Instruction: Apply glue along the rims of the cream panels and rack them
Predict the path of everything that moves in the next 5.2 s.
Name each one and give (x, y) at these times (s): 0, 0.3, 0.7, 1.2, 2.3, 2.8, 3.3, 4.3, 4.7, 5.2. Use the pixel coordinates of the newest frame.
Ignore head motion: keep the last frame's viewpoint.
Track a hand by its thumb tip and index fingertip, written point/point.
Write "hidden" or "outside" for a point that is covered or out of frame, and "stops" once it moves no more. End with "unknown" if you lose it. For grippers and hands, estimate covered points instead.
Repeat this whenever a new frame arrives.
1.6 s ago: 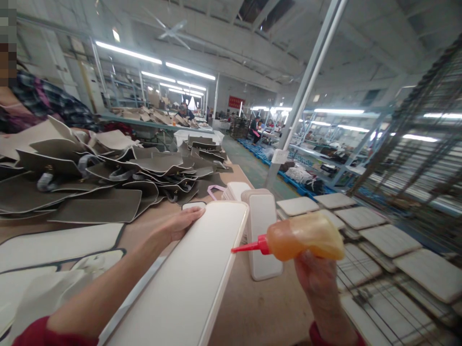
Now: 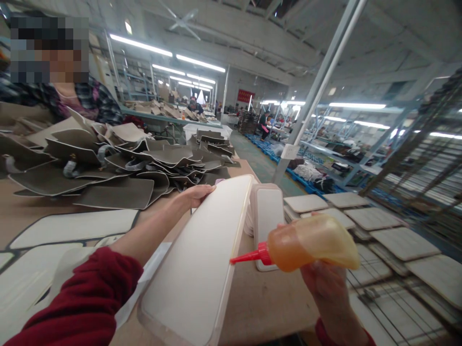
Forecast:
amber glue bottle with red nozzle: (307, 244) (304, 246) (299, 248) (298, 251) (280, 260) (288, 257) (268, 256) (258, 253) (278, 253) (336, 230)
cream rounded panel: (202, 255) (203, 252) (205, 245) (204, 242) hidden hidden (205, 237) (214, 246) (209, 246) (200, 248)
left hand: (219, 189)/(219, 191) (219, 187)/(220, 190) (212, 188)/(217, 190) (210, 184)/(212, 187) unknown
right hand: (310, 254)/(309, 209) (306, 257)/(304, 214) (300, 258)/(302, 216) (296, 261)/(302, 215) (284, 263)/(292, 247) (301, 261)/(289, 251) (272, 261)/(268, 249) (263, 250)/(260, 248) (284, 252)/(281, 251) (337, 236)/(339, 215)

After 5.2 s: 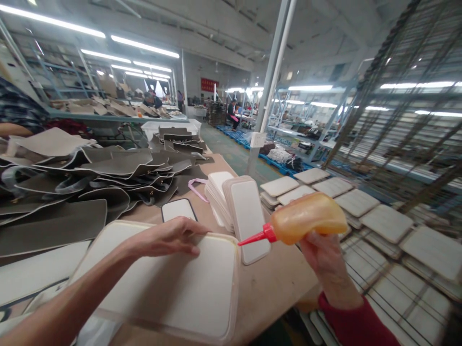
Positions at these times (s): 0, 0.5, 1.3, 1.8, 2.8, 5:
amber glue bottle with red nozzle: (305, 219) (312, 228) (309, 232) (310, 236) (315, 245) (289, 232)
cream rounded panel: (162, 281) (164, 286) (162, 290) (161, 281) (169, 265) (180, 273)
left hand: (199, 255)/(215, 246) (201, 259)/(219, 246) (199, 250)/(215, 246) (198, 242)/(211, 242) (194, 230)/(205, 230) (196, 218)/(201, 219)
right hand: (305, 228)/(306, 202) (315, 239)/(310, 214) (314, 245)/(305, 215) (318, 251)/(302, 210) (322, 262)/(316, 215) (287, 238)/(297, 225)

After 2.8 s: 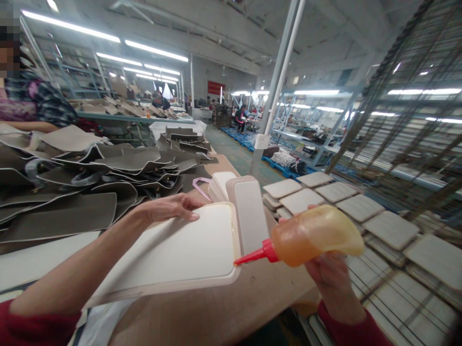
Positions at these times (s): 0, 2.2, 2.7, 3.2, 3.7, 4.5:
amber glue bottle with red nozzle: (312, 235) (289, 225) (285, 228) (283, 233) (283, 238) (271, 245)
cream rounded panel: (177, 250) (185, 261) (185, 260) (186, 261) (192, 255) (195, 240)
left hand: (200, 220)/(210, 221) (202, 211)/(205, 213) (203, 206)/(204, 209) (208, 201)/(207, 204) (209, 197)/(207, 199) (206, 189)/(202, 194)
right hand: (317, 249)/(315, 210) (286, 231)/(296, 219) (281, 234)/(291, 221) (280, 238)/(285, 228) (278, 245)/(287, 216) (265, 255)/(274, 227)

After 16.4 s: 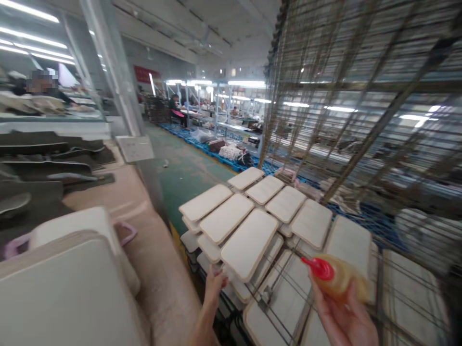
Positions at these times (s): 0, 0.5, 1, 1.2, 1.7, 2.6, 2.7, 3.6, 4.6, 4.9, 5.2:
amber glue bottle with red nozzle: (337, 278) (239, 271) (204, 270) (203, 273) (176, 289) hidden hidden hidden hidden hidden outside
cream rounded panel: (65, 298) (65, 298) (100, 320) (101, 326) outside hidden hidden hidden hidden hidden hidden
left hand: (228, 271)/(221, 262) outside (12, 298)/(9, 278) (20, 304)/(17, 281) outside unknown
right hand: (346, 278)/(326, 268) (247, 265)/(235, 265) (213, 269)/(199, 266) (209, 267)/(198, 261) (156, 332)/(192, 234) unknown

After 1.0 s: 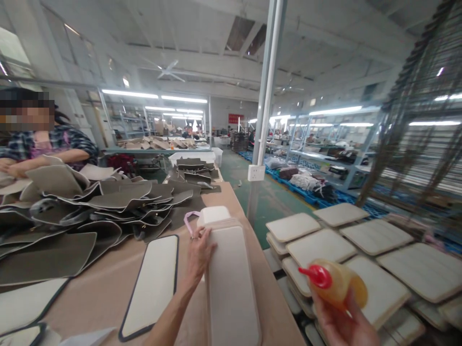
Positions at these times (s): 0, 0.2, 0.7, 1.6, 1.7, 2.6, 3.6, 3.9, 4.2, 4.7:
amber glue bottle with red nozzle: (336, 284) (337, 284) (376, 267) (338, 299) (341, 306) (313, 303) (322, 321) (323, 320) (322, 311) (319, 307)
cream rounded panel: (231, 284) (235, 287) outside outside outside outside outside outside outside outside
left hand: (212, 242)/(212, 231) (219, 246)/(217, 234) (259, 306)/(264, 287) outside outside outside (203, 340)/(220, 338) (200, 327)/(216, 322) (193, 317)/(211, 307) (183, 292)/(200, 281)
right hand: (346, 287)/(331, 277) (344, 282)/(330, 272) (395, 275)/(366, 239) (359, 332)/(331, 269) (352, 333)/(327, 272) (320, 330)/(305, 267) outside/(307, 276) outside/(310, 269) (331, 335)/(308, 261) (326, 334)/(314, 258)

